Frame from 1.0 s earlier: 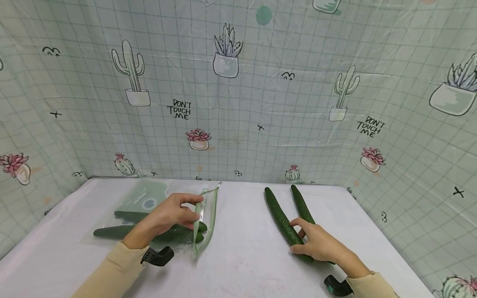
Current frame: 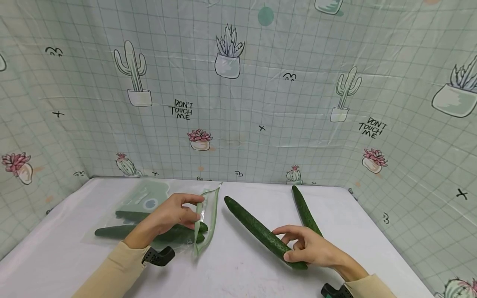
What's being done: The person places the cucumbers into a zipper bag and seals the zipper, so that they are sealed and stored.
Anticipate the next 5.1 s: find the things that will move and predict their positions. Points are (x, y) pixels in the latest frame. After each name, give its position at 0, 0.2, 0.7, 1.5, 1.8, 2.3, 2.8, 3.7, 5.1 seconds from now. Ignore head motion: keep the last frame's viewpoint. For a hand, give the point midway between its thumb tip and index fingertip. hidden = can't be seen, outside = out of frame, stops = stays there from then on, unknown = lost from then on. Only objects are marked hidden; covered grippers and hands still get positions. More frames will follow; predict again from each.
long green cucumber: (263, 233) (261, 238) (240, 230) (209, 218) (209, 216) (211, 216) (202, 216) (201, 215) (179, 211)
right hand: (279, 242) (279, 246) (260, 236) (238, 220) (241, 221) (243, 217) (229, 215) (226, 216) (218, 216)

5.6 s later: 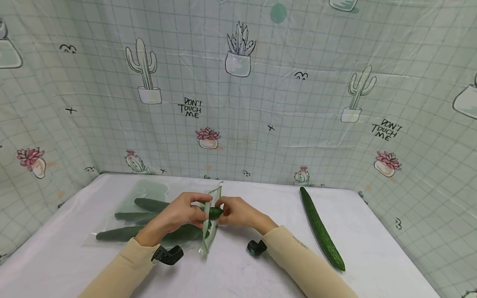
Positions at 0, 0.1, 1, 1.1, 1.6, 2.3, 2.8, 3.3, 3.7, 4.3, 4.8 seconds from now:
clear zipper bag with green seal: (159, 219) (158, 219) (152, 220) stops
long green cucumber: (177, 209) (176, 209) (166, 209) (165, 209) (161, 209) (159, 208) stops
left hand: (212, 206) (212, 205) (207, 202) (207, 201) (206, 201) (200, 200) stops
right hand: (219, 214) (217, 214) (211, 212) (211, 212) (210, 214) (209, 214) (208, 214) (245, 209) (283, 212) (314, 221) (314, 224)

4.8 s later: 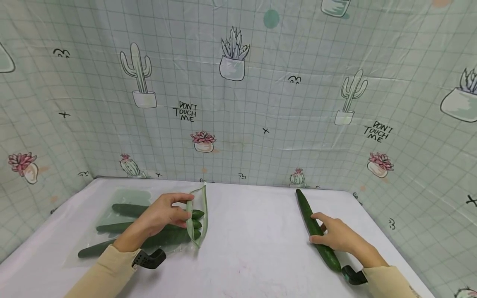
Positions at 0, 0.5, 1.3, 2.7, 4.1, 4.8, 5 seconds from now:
long green cucumber: (315, 229) (300, 225) (284, 222) (198, 204) (191, 206) (174, 204) (175, 204)
right hand: (310, 225) (310, 228) (302, 227) (223, 203) (224, 205) (211, 206) (214, 204)

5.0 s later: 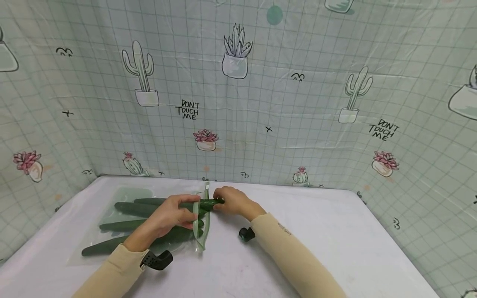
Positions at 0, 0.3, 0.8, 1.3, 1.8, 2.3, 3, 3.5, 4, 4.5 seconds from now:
long green cucumber: (177, 203) (178, 203) (177, 204) (166, 203) (157, 203) (153, 203) (150, 201) stops
right hand: (216, 203) (223, 202) (221, 204) (212, 204) (203, 206) (200, 207) (202, 210) stops

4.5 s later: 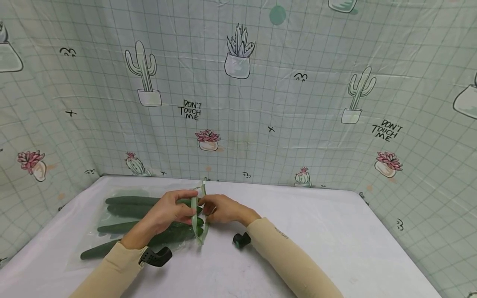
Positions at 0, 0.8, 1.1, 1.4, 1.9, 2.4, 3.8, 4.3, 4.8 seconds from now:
left hand: (199, 200) (203, 204) (201, 199) (199, 189) (198, 184) (198, 178) (202, 181) (201, 177) (201, 176)
right hand: (205, 211) (207, 185) (206, 185) (204, 185) (202, 181) (203, 183) (204, 189) (207, 208) (206, 233)

